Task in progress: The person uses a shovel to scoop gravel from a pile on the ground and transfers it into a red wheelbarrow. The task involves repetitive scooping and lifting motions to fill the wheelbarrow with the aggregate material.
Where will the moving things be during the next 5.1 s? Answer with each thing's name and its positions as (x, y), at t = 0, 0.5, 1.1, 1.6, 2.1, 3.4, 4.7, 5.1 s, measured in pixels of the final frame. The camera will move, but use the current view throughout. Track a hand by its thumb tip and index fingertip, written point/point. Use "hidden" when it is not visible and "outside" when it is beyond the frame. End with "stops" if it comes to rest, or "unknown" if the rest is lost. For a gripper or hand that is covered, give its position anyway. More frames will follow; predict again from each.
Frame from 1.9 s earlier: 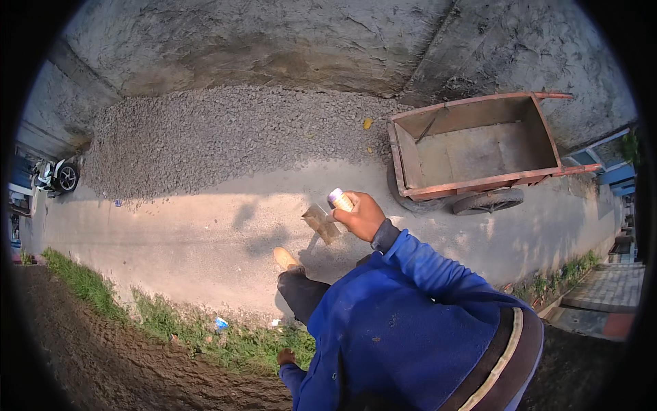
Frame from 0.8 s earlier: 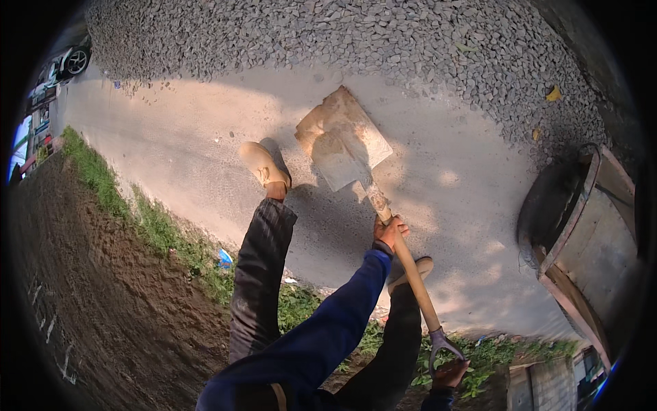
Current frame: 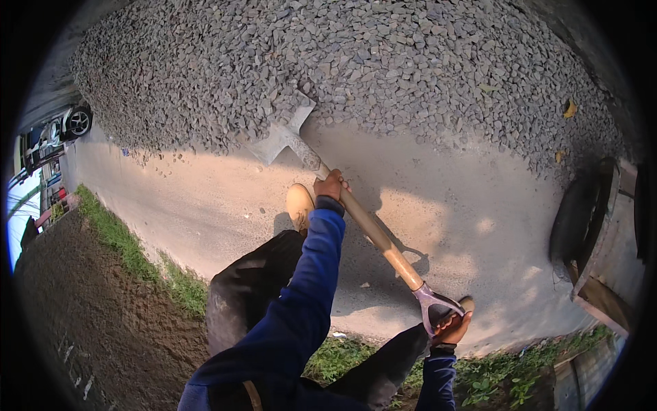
shovel with wooden shaft and purple grip: (339, 188) (464, 288) (567, 312) (586, 307) (514, 258) (474, 278) (475, 263) (410, 152)
left hand: (340, 173)/(339, 176) (494, 271)/(491, 276) (570, 322)/(569, 312) (587, 321)/(596, 294) (523, 263)/(516, 260) (500, 277)/(496, 280) (489, 263)/(484, 265) (423, 143)/(416, 142)
right hand: (473, 314)/(454, 319) (490, 379)/(479, 381) outside outside (528, 382)/(518, 385) (489, 379)/(480, 382) (530, 372)/(522, 374) (526, 308)/(514, 317)

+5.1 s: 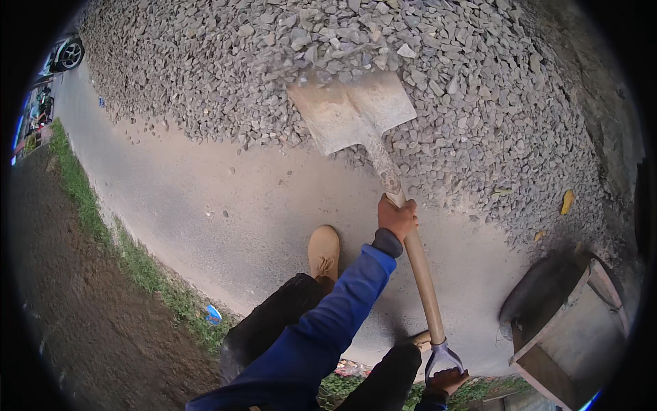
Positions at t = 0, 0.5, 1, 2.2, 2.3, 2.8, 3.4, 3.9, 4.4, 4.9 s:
shovel with wooden shaft and purple grip: (396, 198) (359, 203) (446, 364) (496, 355) (461, 338) (343, 222) (246, 167) (437, 365) (545, 379) (546, 367)
left hand: (414, 200)/(408, 196) (369, 183)/(367, 186) (476, 382)/(473, 380) (507, 359)/(503, 352) (471, 328)/(465, 325) (355, 218)/(351, 219) (254, 135)/(252, 139) (458, 357)/(455, 356) (548, 389)/(558, 377) (555, 388)/(558, 377)
right hand: (468, 369)/(454, 375) (433, 352)/(420, 352) outside outside (477, 410)/outside (443, 365)/(431, 368) (382, 346)/(364, 350) outside outside outside

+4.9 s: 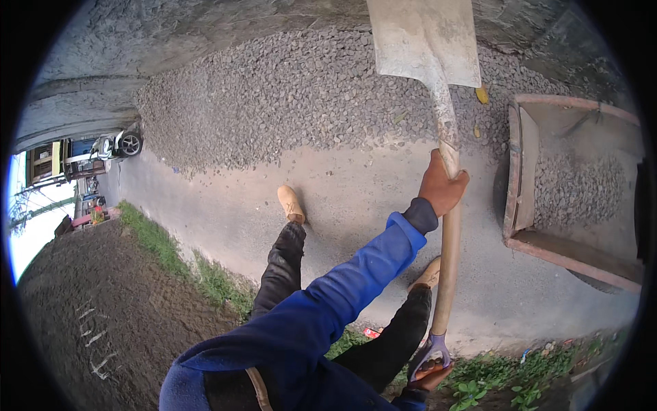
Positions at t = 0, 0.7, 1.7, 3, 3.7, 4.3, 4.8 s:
shovel with wooden shaft and purple grip: (450, 170) (316, 186) (335, 186) (350, 188) (253, 167) (252, 176) (385, 211)
left hand: (464, 171)/(450, 158) (313, 178)/(313, 178) (343, 176)/(341, 176) (360, 182)/(356, 185) (254, 159)/(254, 161) (257, 168)/(255, 170) (400, 198)/(393, 195)
right hand: (455, 361)/(440, 360) (404, 266)/(394, 272) (424, 316)/(411, 316) (450, 313)/(439, 316) (311, 220)/(303, 226) (325, 250)/(319, 252) (414, 366)/(405, 365)

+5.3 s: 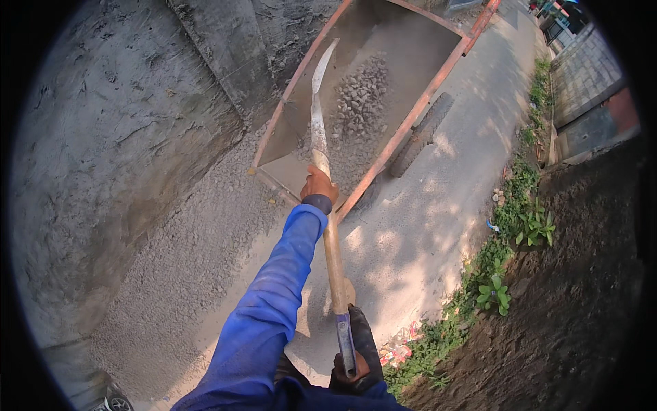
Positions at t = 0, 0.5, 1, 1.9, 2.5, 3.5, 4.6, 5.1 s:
shovel with wooden shaft and purple grip: (325, 195) (238, 234) (174, 339) (131, 355) (142, 352) (117, 332) (131, 359) (128, 396)
left hand: (335, 186)/(313, 173) (234, 303)/(225, 283) outside outside outside outside outside (138, 392)/(136, 387)
right hand: (337, 360)/(342, 359) (389, 362)/(379, 366) (157, 321)/(168, 319) (110, 336)/(113, 339) (124, 341)/(131, 339) (97, 314)/(101, 311) (124, 359)/(129, 359) (130, 409)/(131, 406)

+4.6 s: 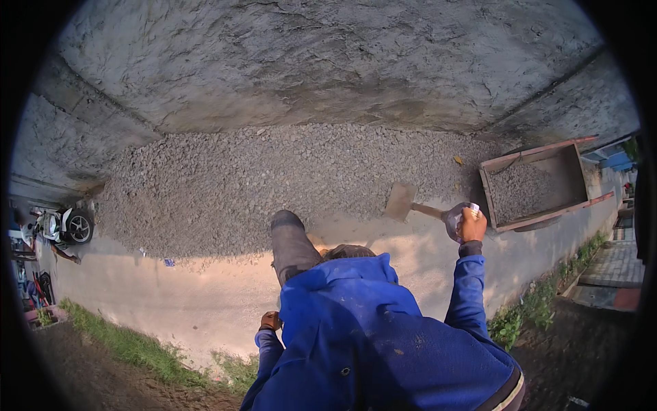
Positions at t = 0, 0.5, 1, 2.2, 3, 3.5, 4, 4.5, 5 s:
shovel with wooden shaft and purple grip: (426, 210) (430, 245) (414, 264) (330, 235) (397, 248) (511, 230) (536, 213) (487, 173) (490, 132)
left hand: (279, 311)/(280, 312) (306, 247)/(302, 238) (374, 368)/(375, 368) (334, 229)/(333, 229) (402, 245)/(401, 247) (515, 234)/(510, 231) (540, 224)/(533, 213) (439, 183)/(427, 178) (455, 292)/(457, 293)
right hand: (465, 208)/(465, 211) (482, 256)/(480, 254) (469, 270)/(468, 274) (397, 270)/(391, 275) (451, 305)/(447, 308) (509, 315)/(505, 317) (527, 295)/(520, 295) (516, 172)/(510, 174) (502, 116)/(502, 115)

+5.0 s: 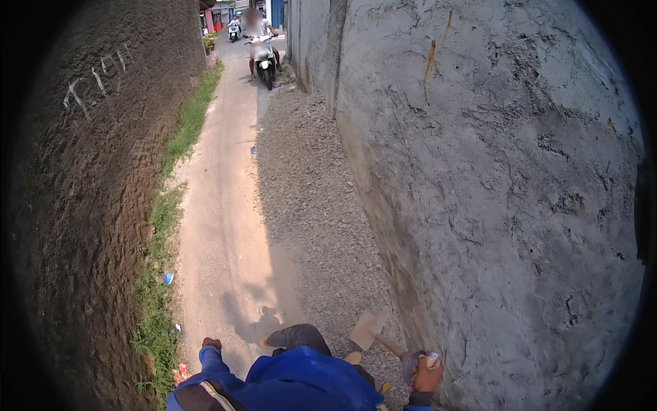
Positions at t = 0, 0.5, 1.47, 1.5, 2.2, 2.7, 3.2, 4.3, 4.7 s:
shovel with wooden shaft and purple grip: (390, 345) (426, 326) (465, 319) (458, 318) (446, 319) (442, 323) (463, 320) (447, 319) (444, 322)
left hand: (217, 342)/(216, 347) (304, 314)/(301, 313) (496, 318)/(498, 316) (509, 325)/(515, 324) (510, 349)/(514, 351) (319, 359)/(312, 356) (372, 321)/(372, 320) (399, 325)/(398, 321) (335, 343)/(328, 343)
right hand: (421, 359)/(424, 361) (469, 314)/(479, 310) (475, 309)/(484, 307) (474, 309)/(483, 307) (477, 309)/(486, 306) (475, 311)/(485, 306) (477, 304)/(483, 304) (475, 308)/(483, 307) (476, 309)/(485, 306)

